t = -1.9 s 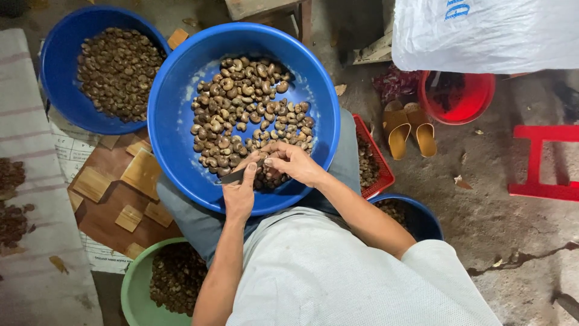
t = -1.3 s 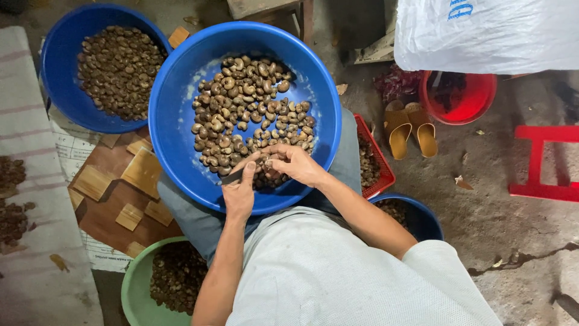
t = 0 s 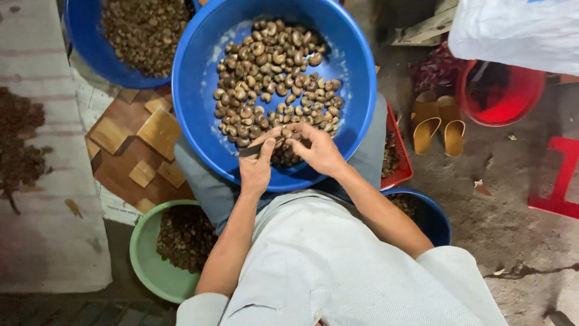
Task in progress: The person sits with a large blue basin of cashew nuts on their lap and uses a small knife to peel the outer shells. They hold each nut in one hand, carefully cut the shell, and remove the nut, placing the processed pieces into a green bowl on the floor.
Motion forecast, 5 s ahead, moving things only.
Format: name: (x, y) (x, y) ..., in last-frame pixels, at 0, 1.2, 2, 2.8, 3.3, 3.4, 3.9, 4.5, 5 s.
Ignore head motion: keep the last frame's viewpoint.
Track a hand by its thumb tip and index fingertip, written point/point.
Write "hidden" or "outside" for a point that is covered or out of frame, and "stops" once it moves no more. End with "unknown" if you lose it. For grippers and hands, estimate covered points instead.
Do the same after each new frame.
handful of cashew nuts: (289, 135) (286, 140) (288, 138) (287, 135) (289, 136) (289, 134) (291, 133) (290, 137) (396, 147)
right hand: (293, 143)/(288, 127) (290, 145)/(289, 130) (292, 143)/(287, 134) (293, 134)/(281, 117) (294, 135)/(282, 121) (297, 134)/(285, 123) (298, 131)/(284, 124) (294, 134)/(283, 129) (408, 133)/(402, 130)

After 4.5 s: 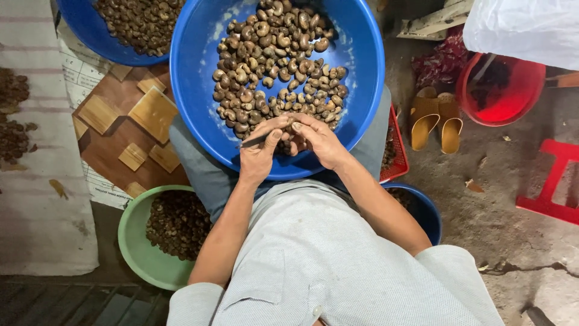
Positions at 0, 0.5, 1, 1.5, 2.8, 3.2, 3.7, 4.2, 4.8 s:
handful of cashew nuts: (291, 128) (397, 143) hidden hidden hidden hidden hidden hidden hidden
left hand: (277, 130)/(286, 121) (270, 125)/(280, 118) (270, 125)/(279, 119) (267, 123)/(273, 114) (268, 127)/(279, 119) (274, 129)/(285, 122) stops
right hand: (296, 124)/(284, 118) (411, 129)/(404, 125) (393, 201)/(407, 199) (312, 75)/(308, 60) (301, 123)/(290, 113) (297, 122)/(290, 109) (290, 131)/(289, 113) (288, 134)/(287, 114) (289, 140)/(285, 117)

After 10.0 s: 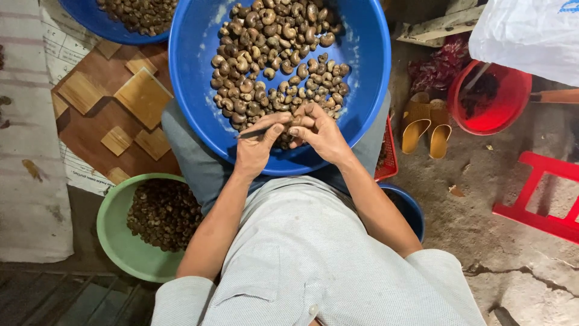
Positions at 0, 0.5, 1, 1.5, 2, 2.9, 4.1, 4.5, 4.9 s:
small dark knife: (254, 133) (254, 133) (255, 131) (254, 126) (256, 121) (265, 126) (254, 132) stops
handful of cashew nuts: (294, 123) (292, 124) (293, 124) (363, 136) hidden hidden hidden hidden hidden
right hand: (295, 128)/(295, 114) (292, 129)/(293, 117) (292, 132)/(293, 118) (357, 140)/(363, 126) (381, 206)/(384, 207) (286, 83)/(290, 72) (295, 126)/(290, 109) (297, 125)/(288, 110) (293, 131)/(289, 112)

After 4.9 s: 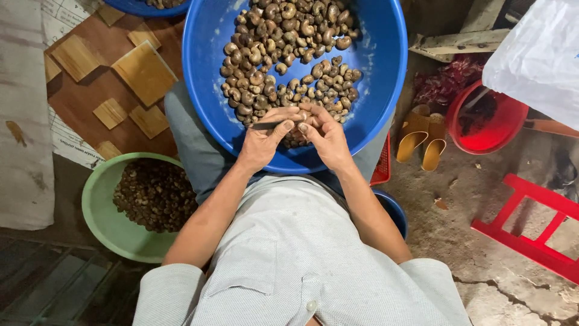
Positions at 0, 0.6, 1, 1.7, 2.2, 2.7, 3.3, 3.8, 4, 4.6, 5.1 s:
handful of cashew nuts: (303, 119) (302, 121) (304, 121) (300, 121) (301, 121) (300, 120) (301, 120) (315, 112) (389, 123) hidden hidden
left hand: (289, 122)/(299, 117) (289, 119)/(299, 116) (290, 120)/(300, 116) (286, 117)/(296, 114) (281, 117)/(293, 114) (285, 119)/(295, 114) (288, 119)/(296, 111) (280, 115)/(292, 109) (282, 115)/(291, 109) (286, 115)/(294, 109) (281, 112)/(287, 108)
right hand: (303, 126)/(302, 106) (300, 127)/(301, 106) (300, 127)/(302, 110) (297, 126)/(300, 117) (302, 124)/(301, 114) (301, 124)/(298, 108) (301, 126)/(299, 107) (317, 117)/(317, 102) (387, 122)/(396, 112) (384, 201)/(393, 202) (335, 71)/(331, 61)

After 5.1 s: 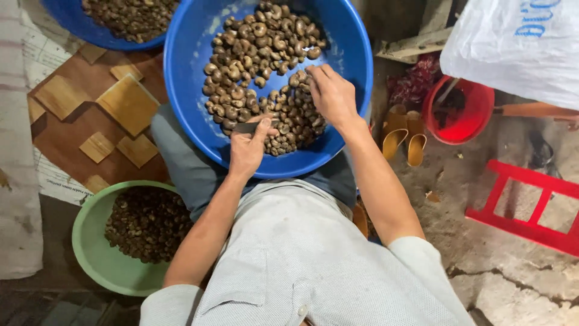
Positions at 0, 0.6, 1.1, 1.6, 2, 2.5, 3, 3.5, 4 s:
handful of cashew nuts: hidden hidden (294, 112) (283, 126) (287, 123) (289, 124) (284, 129) stops
right hand: (313, 76)/(308, 67) (297, 90)/(296, 76) (297, 114)/(293, 100) (284, 131)/(284, 111) (288, 130)/(287, 114) (294, 130)/(288, 116) (288, 134)/(285, 116) stops

